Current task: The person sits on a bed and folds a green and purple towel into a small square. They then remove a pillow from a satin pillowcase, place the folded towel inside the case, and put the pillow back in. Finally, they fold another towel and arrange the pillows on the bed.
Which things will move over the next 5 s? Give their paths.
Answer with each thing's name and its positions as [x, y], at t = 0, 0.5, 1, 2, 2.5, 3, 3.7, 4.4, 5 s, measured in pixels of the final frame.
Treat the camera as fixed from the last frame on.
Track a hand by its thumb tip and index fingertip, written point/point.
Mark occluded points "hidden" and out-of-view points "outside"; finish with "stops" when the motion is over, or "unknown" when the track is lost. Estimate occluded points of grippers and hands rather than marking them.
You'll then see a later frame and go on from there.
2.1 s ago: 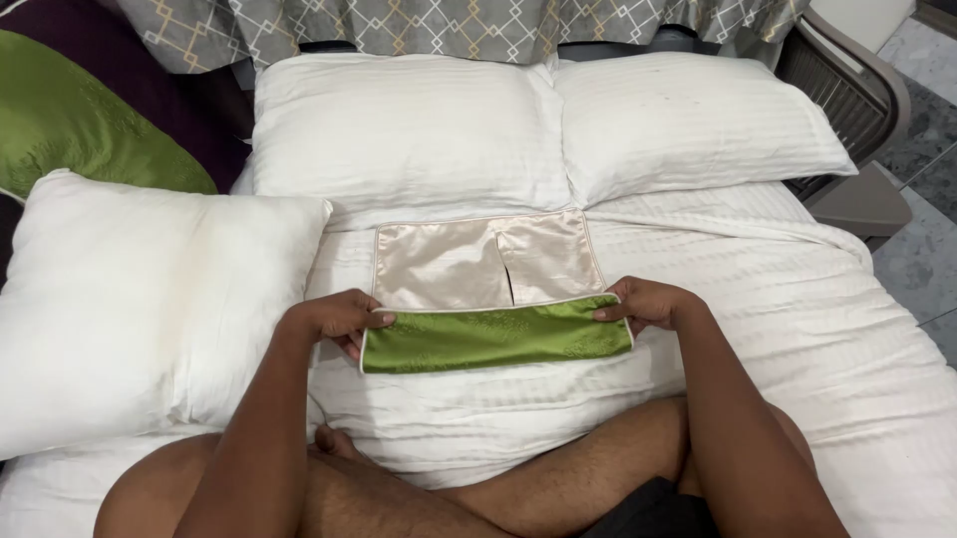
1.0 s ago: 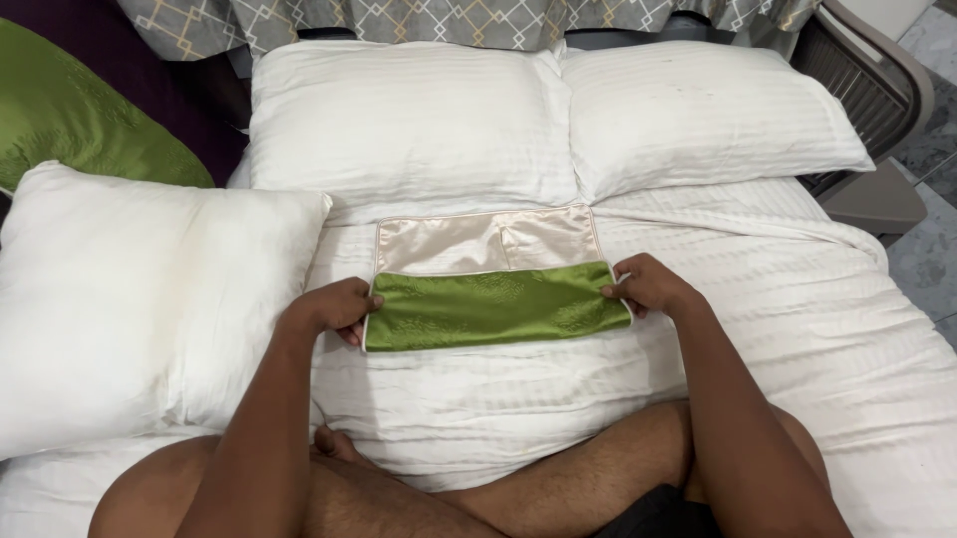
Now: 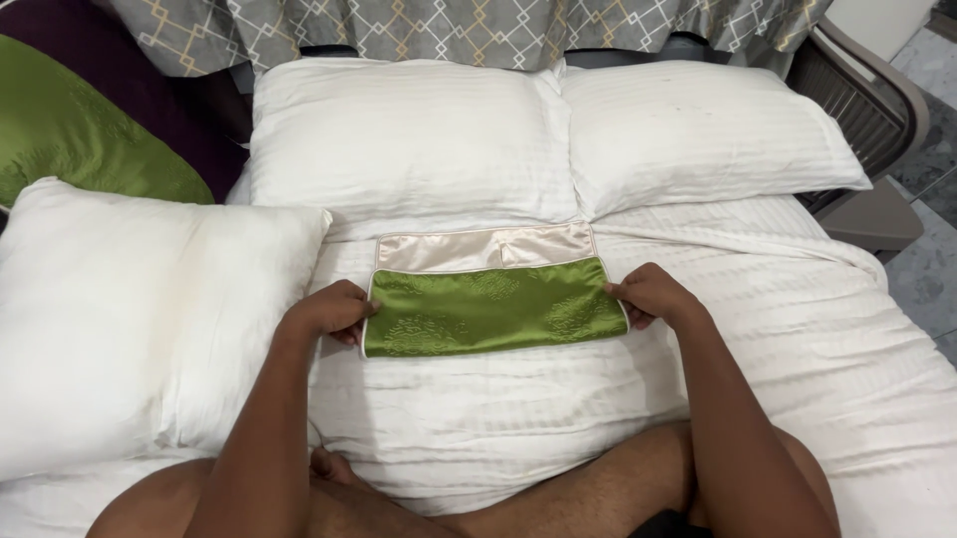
green and purple cloth cover with white piping: [492, 296] [492, 283] [491, 270] [491, 260] [491, 260] [491, 260] [490, 274] stops
left hand: [380, 302]/[371, 323] [376, 276]/[373, 300] [371, 260]/[363, 272] [453, 266]/[438, 232] [488, 255]/[477, 221] [428, 275]/[411, 242] [378, 276]/[369, 285] [382, 292]/[367, 306] [379, 290]/[365, 308]
right hand: [604, 285]/[623, 308] [605, 267]/[610, 279] [606, 245]/[608, 249] [520, 263]/[543, 226] [488, 264]/[513, 228] [542, 272]/[568, 234] [596, 261]/[613, 272] [596, 280]/[612, 302] [462, 311]/[481, 260]

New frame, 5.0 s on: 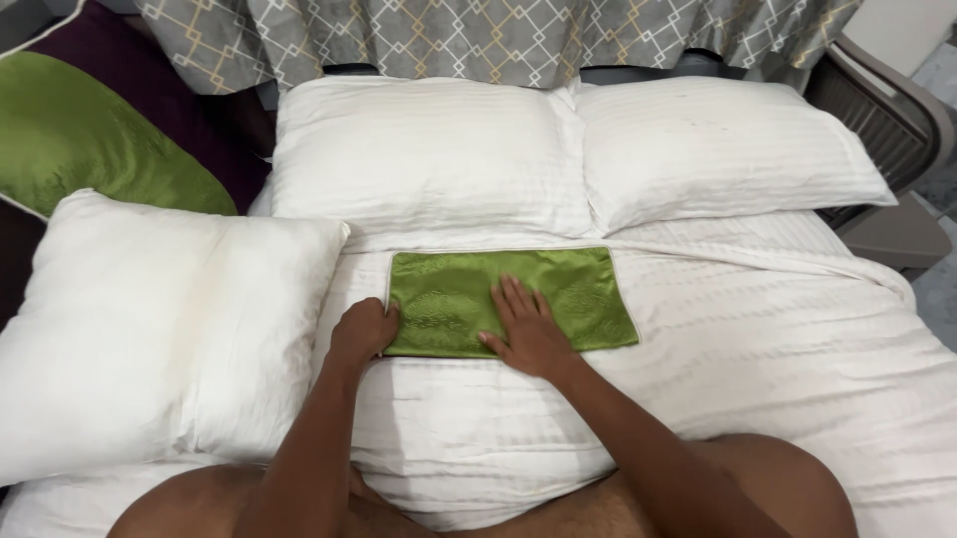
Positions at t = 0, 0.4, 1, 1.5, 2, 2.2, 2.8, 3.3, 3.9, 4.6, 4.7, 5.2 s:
green and purple cloth cover with white piping: [501, 299] [502, 298] [557, 289] [557, 283] [567, 292] stops
left hand: [396, 305]/[381, 322] [402, 298]/[389, 319] [530, 300]/[516, 290] [521, 293]/[508, 262] [525, 343]/[539, 294] [524, 341]/[539, 302] [531, 355]/[544, 308] [547, 354]/[545, 312] [552, 294]/[557, 261] [545, 281]/[538, 244] [546, 282]/[539, 244] [509, 285]/[496, 274]
right hand: [477, 330]/[497, 279] [481, 332]/[494, 287] [539, 255]/[516, 269] [533, 272]/[523, 271] [598, 277]/[588, 275] [606, 283]/[595, 279] [623, 290]/[619, 279] [554, 297]/[589, 263] [551, 303]/[591, 268] [561, 289]/[589, 253] [568, 280]/[597, 248] [620, 274]/[634, 292]

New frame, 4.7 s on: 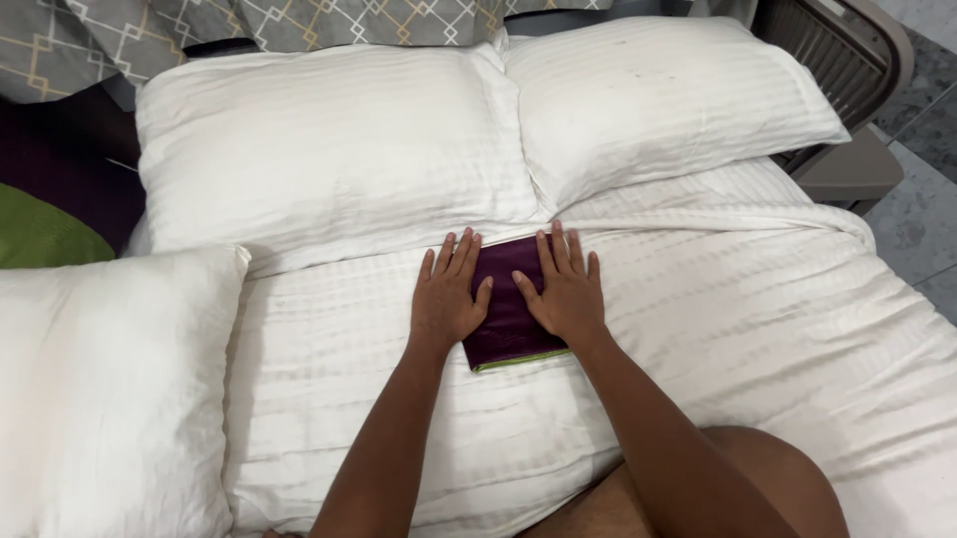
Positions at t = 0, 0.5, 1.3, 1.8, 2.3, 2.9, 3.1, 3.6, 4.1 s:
green and purple cloth cover with white piping: [508, 302] [517, 301] [454, 332] [441, 337] [444, 342] [457, 372] [444, 367] stops
left hand: [490, 279]/[476, 236] [448, 292]/[432, 279] [386, 339]/[392, 349] [390, 345]/[389, 337] [385, 347]/[387, 335] [429, 342]/[433, 308] [454, 370]/[453, 321] [430, 366]/[424, 314] [412, 369]/[386, 327]
right hand: [514, 274]/[543, 231] [571, 257]/[588, 273] [507, 298]/[509, 314] [506, 314]/[506, 304] [512, 317]/[508, 303] [501, 320]/[495, 326] [462, 337]/[486, 326] [448, 359]/[472, 297] [488, 353]/[498, 315]

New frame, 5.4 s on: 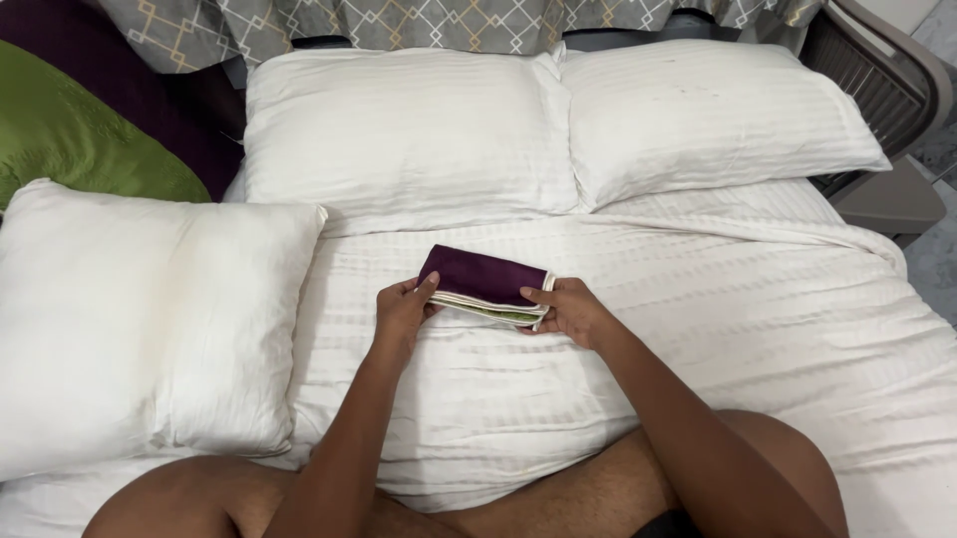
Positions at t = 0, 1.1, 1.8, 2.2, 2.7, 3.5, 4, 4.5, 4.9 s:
green and purple cloth cover with white piping: [486, 285] [689, 244] [770, 253] stops
cream-backed satin cushion cover: [102, 120] [102, 120] [102, 120] [102, 120] [102, 120] outside outside outside [167, 67]
left hand: [439, 274]/[439, 282] [652, 270]/[647, 274] [738, 276]/[716, 279] [632, 246]/[630, 246] [378, 168]/[380, 170] outside outside outside [227, 209]/[256, 190]
right hand: [524, 289]/[523, 293] [755, 227]/[752, 227] [834, 256]/[836, 264] [728, 204]/[746, 195] [500, 187]/[507, 171] [50, 184]/[40, 120] [77, 208]/[88, 138] [215, 48]/[172, 57] [454, 54]/[391, 33]

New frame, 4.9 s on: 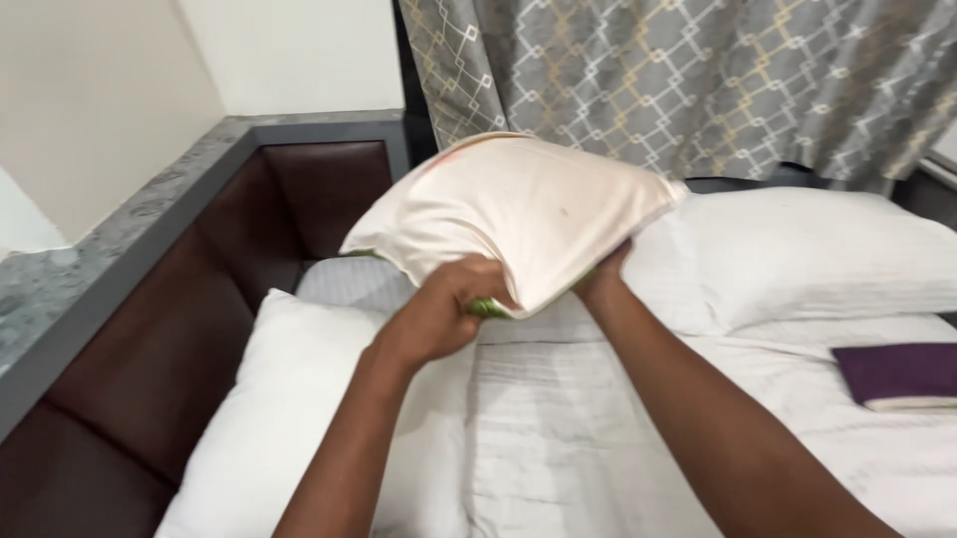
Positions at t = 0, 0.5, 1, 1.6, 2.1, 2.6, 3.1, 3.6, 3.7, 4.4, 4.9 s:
cream-backed satin cushion cover: [513, 217] [668, 367] [642, 399] [645, 401] [642, 402] [628, 406] [626, 405] [609, 404] [616, 404] [600, 388] [603, 388]
pink and white pillow insert: hidden [649, 281] [647, 322] [648, 325] [656, 320] [645, 339] [658, 341] [664, 360] [672, 361] [646, 383] [660, 365]
left hand: [476, 307]/[513, 296] [573, 448]/[596, 465] [548, 374]/[547, 370] [584, 372]/[550, 384] [557, 357]/[541, 343] [567, 415]/[511, 428] [533, 447]/[523, 408] [520, 376]/[510, 439] [561, 388]/[544, 446] [555, 373]/[509, 344] [671, 433]/[683, 407]
right hand: [624, 202]/[564, 183] [765, 365]/[712, 331] [745, 363]/[719, 370] [730, 342]/[723, 346] [752, 354]/[738, 357] [725, 376]/[759, 339] [734, 362]/[729, 343] [733, 355]/[748, 370] [726, 357]/[734, 354] [700, 374]/[723, 405] [655, 445]/[727, 390]

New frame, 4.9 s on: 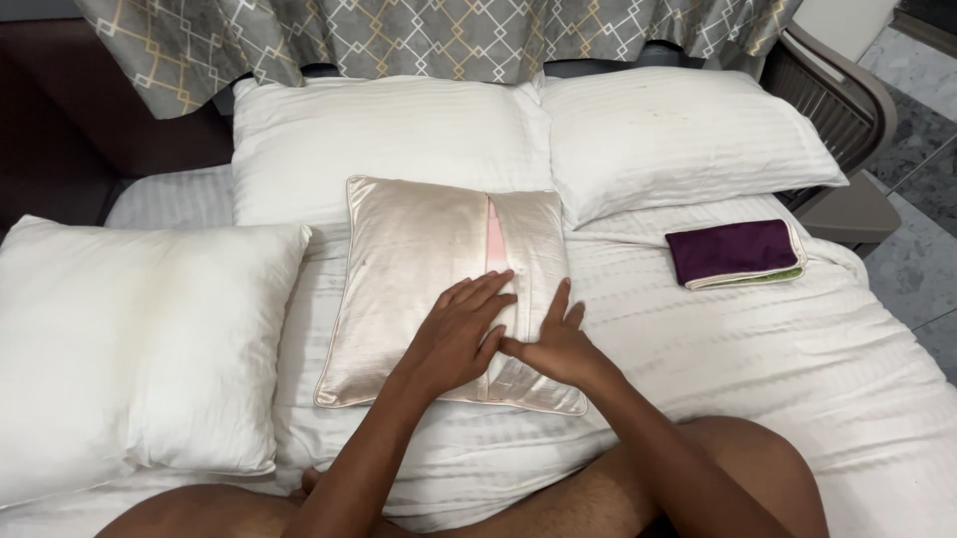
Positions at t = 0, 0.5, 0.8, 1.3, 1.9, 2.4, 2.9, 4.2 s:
cream-backed satin cushion cover: [446, 293] [428, 282] [425, 282] [425, 282] [419, 281] [416, 281] [417, 280] [416, 301]
pink and white pillow insert: [498, 263] [474, 250] [478, 252] [478, 259] [484, 263] [473, 266] [482, 268] [500, 287]
left hand: [500, 331]/[514, 304] [514, 331]/[511, 287] [502, 357]/[509, 289] [498, 346]/[502, 293] [527, 342]/[528, 299] [500, 336]/[509, 304] [492, 309]/[499, 298] [510, 356]/[527, 339]
right hand: [497, 343]/[571, 279] [512, 302]/[552, 238] [511, 319]/[547, 271] [539, 331]/[542, 316] [533, 319]/[532, 305] [528, 331]/[522, 300] [537, 326]/[540, 293] [527, 305]/[532, 257]

